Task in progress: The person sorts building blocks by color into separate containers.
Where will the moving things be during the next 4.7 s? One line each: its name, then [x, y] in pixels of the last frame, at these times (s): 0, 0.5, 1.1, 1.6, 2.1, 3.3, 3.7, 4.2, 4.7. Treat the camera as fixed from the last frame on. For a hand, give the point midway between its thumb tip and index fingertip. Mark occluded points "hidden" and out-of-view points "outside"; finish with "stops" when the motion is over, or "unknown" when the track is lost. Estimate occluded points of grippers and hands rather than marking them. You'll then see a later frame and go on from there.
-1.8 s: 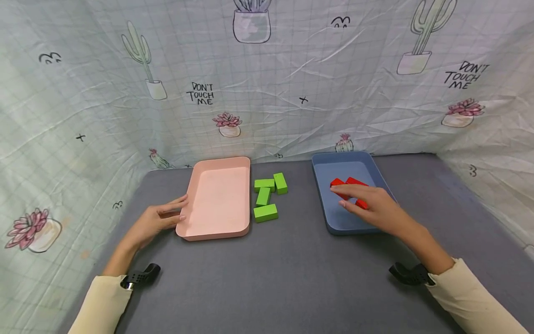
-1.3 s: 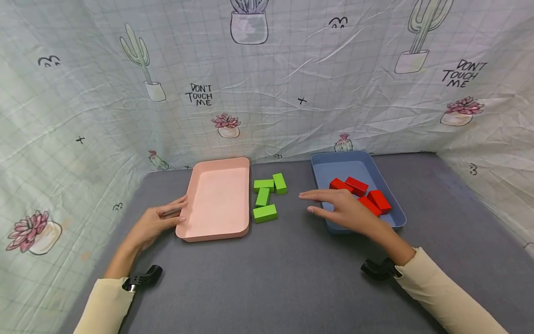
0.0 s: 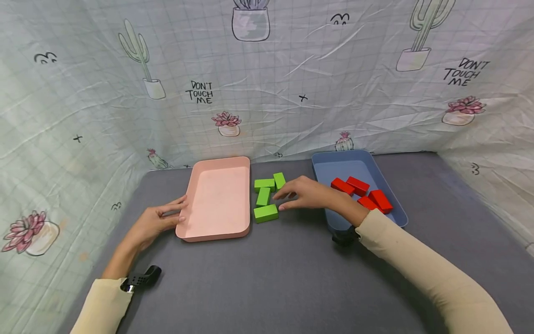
green rectangular block: [265, 213] [265, 213] [265, 215] [264, 218] [264, 216] [256, 201] [252, 201] [248, 202] [244, 204]
right hand: [275, 206] [271, 211] [266, 216] [263, 220] [263, 218] [255, 203] [251, 203] [247, 203] [243, 206]

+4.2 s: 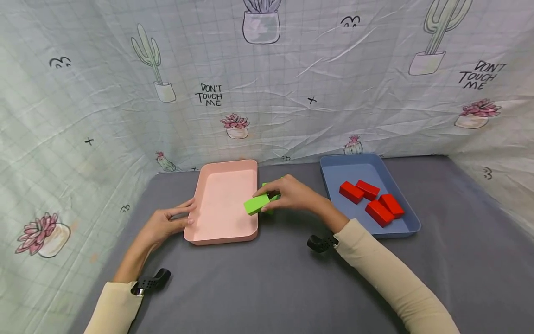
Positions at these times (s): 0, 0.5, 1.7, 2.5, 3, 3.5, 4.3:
green rectangular block: [257, 204] [252, 206] [249, 207] [242, 207] [236, 208] [230, 204] [224, 205]
right hand: [255, 205] [251, 208] [247, 208] [241, 207] [235, 209] [229, 205] [222, 205]

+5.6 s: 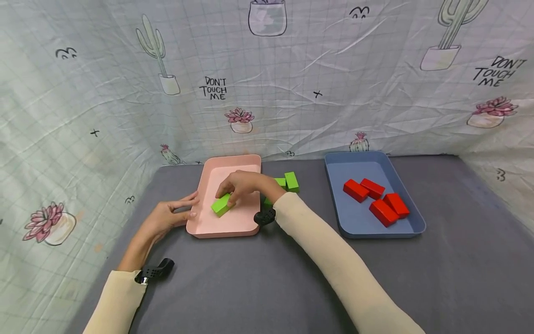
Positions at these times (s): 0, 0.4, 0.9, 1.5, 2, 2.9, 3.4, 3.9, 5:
right hand: [220, 201] [230, 185] [250, 182] [275, 179] [288, 177] [293, 185] [288, 183] [284, 181] [284, 182]

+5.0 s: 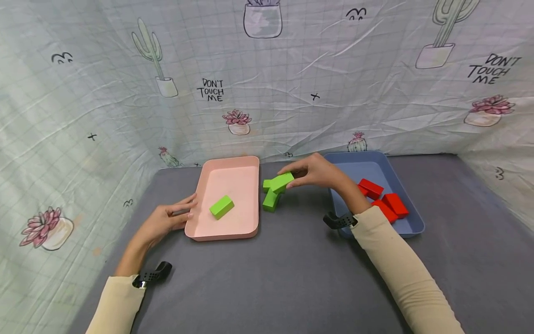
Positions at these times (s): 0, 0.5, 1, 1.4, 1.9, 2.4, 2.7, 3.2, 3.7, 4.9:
green rectangular block: [282, 182] [280, 182] [276, 183] [268, 184] [259, 188] [254, 191] [252, 192] [247, 194] [242, 197] [237, 204]
right hand: [281, 182] [280, 182] [276, 183] [269, 186] [259, 189] [255, 191] [253, 192] [247, 194] [242, 197] [236, 204]

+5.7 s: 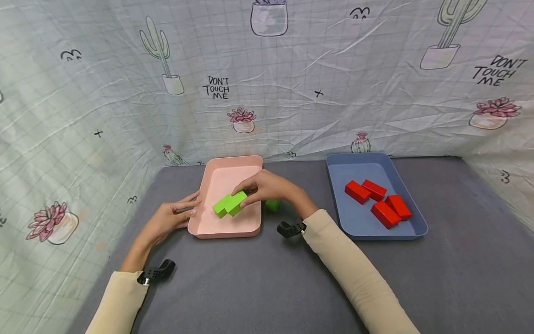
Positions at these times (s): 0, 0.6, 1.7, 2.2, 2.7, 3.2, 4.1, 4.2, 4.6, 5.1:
green rectangular block: [236, 203] [230, 206] [231, 215] [221, 216] stops
right hand: [234, 203] [228, 206] [229, 212] [219, 213] [218, 215] [222, 214] [261, 193] [264, 192] [273, 194] [277, 197]

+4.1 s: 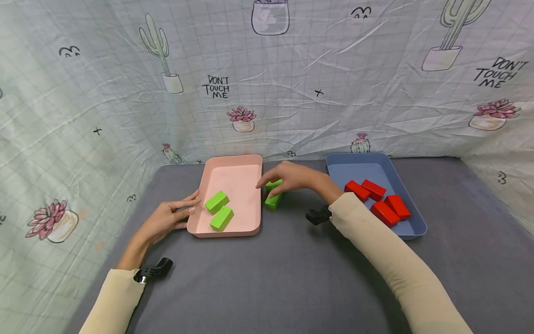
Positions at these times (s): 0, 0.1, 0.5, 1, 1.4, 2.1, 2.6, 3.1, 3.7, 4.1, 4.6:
green rectangular block: [273, 199] [273, 199] [273, 199] [275, 200] [278, 202] [277, 196] [279, 191] [277, 190] stops
right hand: [261, 193] [264, 192] [272, 194] [277, 197] [281, 200] [277, 199] [279, 192] [277, 191] stops

